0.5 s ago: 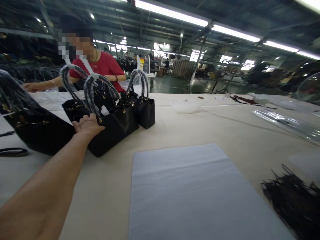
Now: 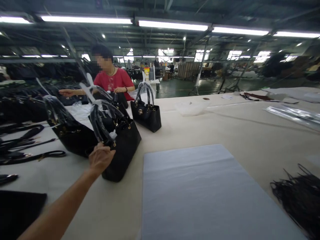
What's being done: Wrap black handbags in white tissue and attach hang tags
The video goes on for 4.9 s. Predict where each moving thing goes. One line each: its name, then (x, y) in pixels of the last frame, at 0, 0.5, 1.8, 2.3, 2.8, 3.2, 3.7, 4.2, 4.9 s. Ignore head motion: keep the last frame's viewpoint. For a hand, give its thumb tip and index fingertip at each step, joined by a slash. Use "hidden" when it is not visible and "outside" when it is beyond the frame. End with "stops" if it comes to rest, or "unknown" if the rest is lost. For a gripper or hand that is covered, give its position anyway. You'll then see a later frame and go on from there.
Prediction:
black handbag with gold emblem: (119, 148) hidden outside outside outside stops
white tissue sheet: (200, 197) (200, 197) (200, 197) (200, 197) (200, 197) (200, 197) outside outside outside

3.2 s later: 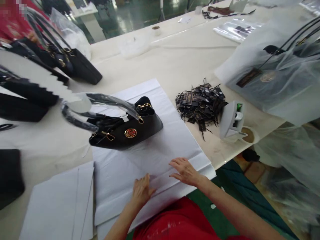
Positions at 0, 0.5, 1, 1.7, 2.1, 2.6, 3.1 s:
black handbag with gold emblem: (127, 128) (127, 128) (127, 128) (127, 128) (127, 128) (127, 128) (118, 123)
white tissue sheet: (147, 153) (143, 163) (142, 168) (140, 172) (124, 159) (115, 139) (134, 112)
left hand: (151, 188)/(150, 178) (151, 207)/(154, 206) (151, 198)/(152, 198) (165, 197)/(167, 194) (168, 202)/(171, 194) (115, 126)/(115, 117) (122, 123)/(124, 116)
right hand: (169, 177)/(168, 167) (175, 193)/(176, 196) (169, 194)/(175, 191) (162, 178)/(169, 182) (133, 142)/(140, 141) (119, 119)/(127, 118) (105, 109)/(111, 109)

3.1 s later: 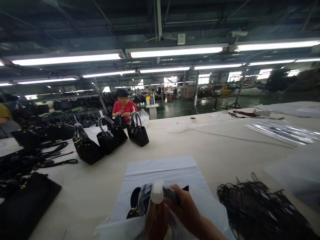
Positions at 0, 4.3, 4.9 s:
right hand: (164, 199)/(165, 197) outside unknown

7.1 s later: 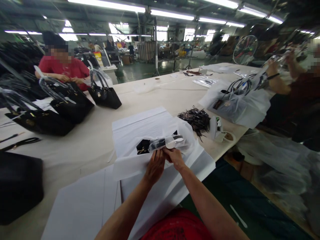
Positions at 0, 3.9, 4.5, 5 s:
black hang tag with string: hidden (209, 142) (202, 150) (200, 149)
left hand: (161, 162)/(165, 152) (200, 151)/(202, 141) (202, 150)/(203, 151) (199, 151)/(201, 155)

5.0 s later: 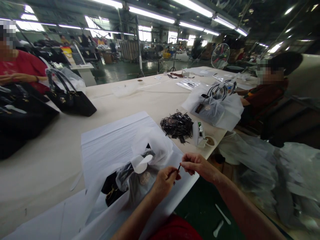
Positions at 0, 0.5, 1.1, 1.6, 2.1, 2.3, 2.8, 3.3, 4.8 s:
black hang tag with string: (178, 170) (177, 173) (178, 179) (159, 183) (138, 188) (140, 190) (145, 195) (142, 202) (138, 199)
left hand: (177, 172)/(181, 175) (178, 177)/(180, 179) (178, 179)/(179, 183) (171, 169)/(174, 170) (131, 201)/(129, 195) (142, 200)/(144, 188) (120, 189)/(127, 184) (105, 209)/(115, 201) (142, 229)/(141, 223)
right hand: (180, 164)/(184, 166) (179, 167)/(183, 169) (178, 175)/(182, 176) (175, 180)/(167, 167) (147, 178)/(146, 185) (127, 183)/(129, 190) (126, 186)/(125, 190) (134, 189)/(134, 190) (137, 208)/(135, 200)

